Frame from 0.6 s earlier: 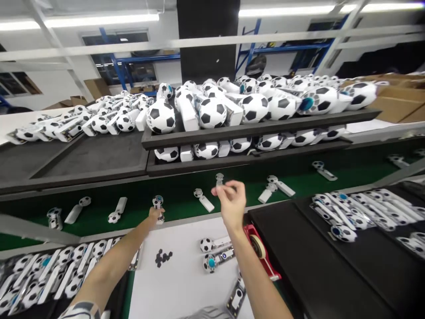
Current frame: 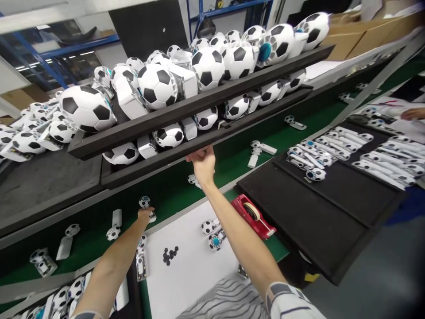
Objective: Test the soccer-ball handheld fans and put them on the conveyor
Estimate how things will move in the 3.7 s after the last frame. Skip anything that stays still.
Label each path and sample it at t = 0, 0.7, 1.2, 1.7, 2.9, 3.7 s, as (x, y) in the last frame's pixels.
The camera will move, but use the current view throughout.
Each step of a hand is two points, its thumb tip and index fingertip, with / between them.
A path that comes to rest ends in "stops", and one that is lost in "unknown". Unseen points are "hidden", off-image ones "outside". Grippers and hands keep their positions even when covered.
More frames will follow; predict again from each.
soccer-ball handheld fan: (147, 209) hidden hidden (170, 204) stops
soccer-ball handheld fan: (208, 164) (208, 164) (205, 167) (209, 170) (222, 310) (243, 258)
soccer-ball handheld fan: (254, 157) (254, 157) (257, 159) (256, 154) (275, 284) (264, 213)
right hand: (191, 151)/(200, 152) (259, 167)/(260, 167) (264, 150)/(266, 151) (264, 142)/(263, 145) outside (299, 238)/(263, 210)

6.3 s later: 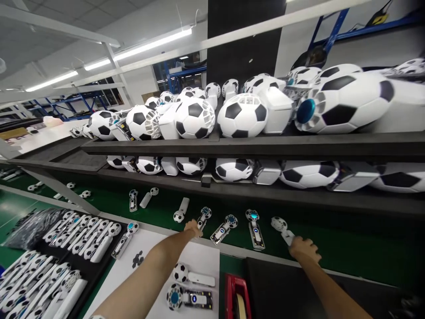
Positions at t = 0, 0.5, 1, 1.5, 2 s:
soccer-ball handheld fan: (202, 221) (177, 249) (95, 297) outside (29, 307)
soccer-ball handheld fan: (285, 232) (293, 238) (217, 313) outside (171, 316)
left hand: (204, 226)/(200, 223) (173, 261)/(179, 248) outside/(74, 303) outside outside
right hand: (289, 235)/(295, 233) (293, 235)/(294, 242) outside/(222, 310) outside/(171, 317) (165, 317)/(182, 309)

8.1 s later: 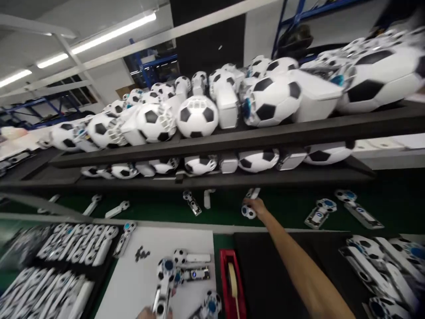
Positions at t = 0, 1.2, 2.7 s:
soccer-ball handheld fan: (163, 286) outside outside
soccer-ball handheld fan: (250, 202) outside outside
left hand: (168, 289)/(177, 280) outside/(99, 289) outside
right hand: (245, 193)/(246, 193) outside outside

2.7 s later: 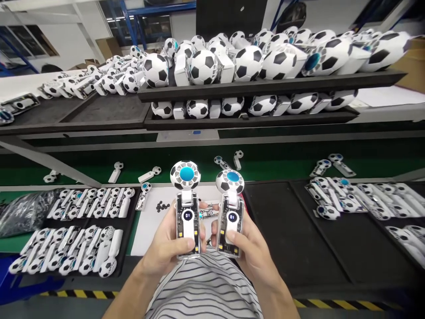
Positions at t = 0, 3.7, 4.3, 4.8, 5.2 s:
soccer-ball handheld fan: (187, 211) (214, 168) stops
soccer-ball handheld fan: (230, 214) (243, 164) stops
soccer-ball handheld fan: (222, 163) (269, 157) (186, 213) (146, 245) (147, 235)
soccer-ball handheld fan: (238, 159) (265, 163) (202, 207) (175, 242) (174, 247)
left hand: (198, 241)/(199, 206) (225, 185)/(222, 186) (188, 214)/(190, 207) (143, 248)/(153, 231) (140, 242)/(155, 221)
right hand: (227, 228)/(220, 206) (262, 159)/(263, 161) (202, 213)/(202, 204) (178, 255)/(177, 240) (177, 263)/(171, 253)

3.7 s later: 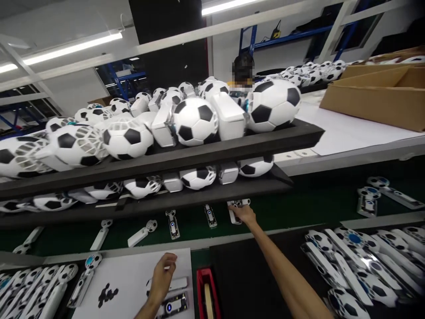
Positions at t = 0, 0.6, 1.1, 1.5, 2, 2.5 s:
soccer-ball handheld fan: (239, 205) outside outside outside outside outside
soccer-ball handheld fan: (234, 214) outside outside outside outside outside
left hand: (178, 260)/(178, 259) outside outside outside outside unknown
right hand: (231, 208)/(235, 210) outside outside outside outside outside

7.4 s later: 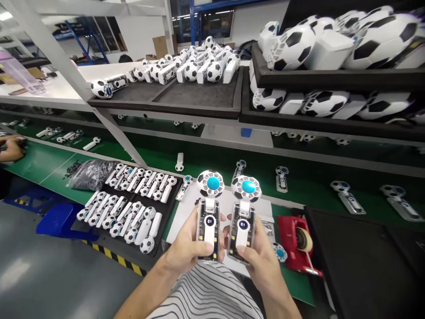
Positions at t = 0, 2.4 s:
soccer-ball handheld fan: (209, 216) (192, 182)
soccer-ball handheld fan: (243, 219) (230, 163)
left hand: (217, 246)/(219, 218) (203, 179)/(200, 177)
right hand: (237, 238)/(238, 207) (219, 166)/(218, 167)

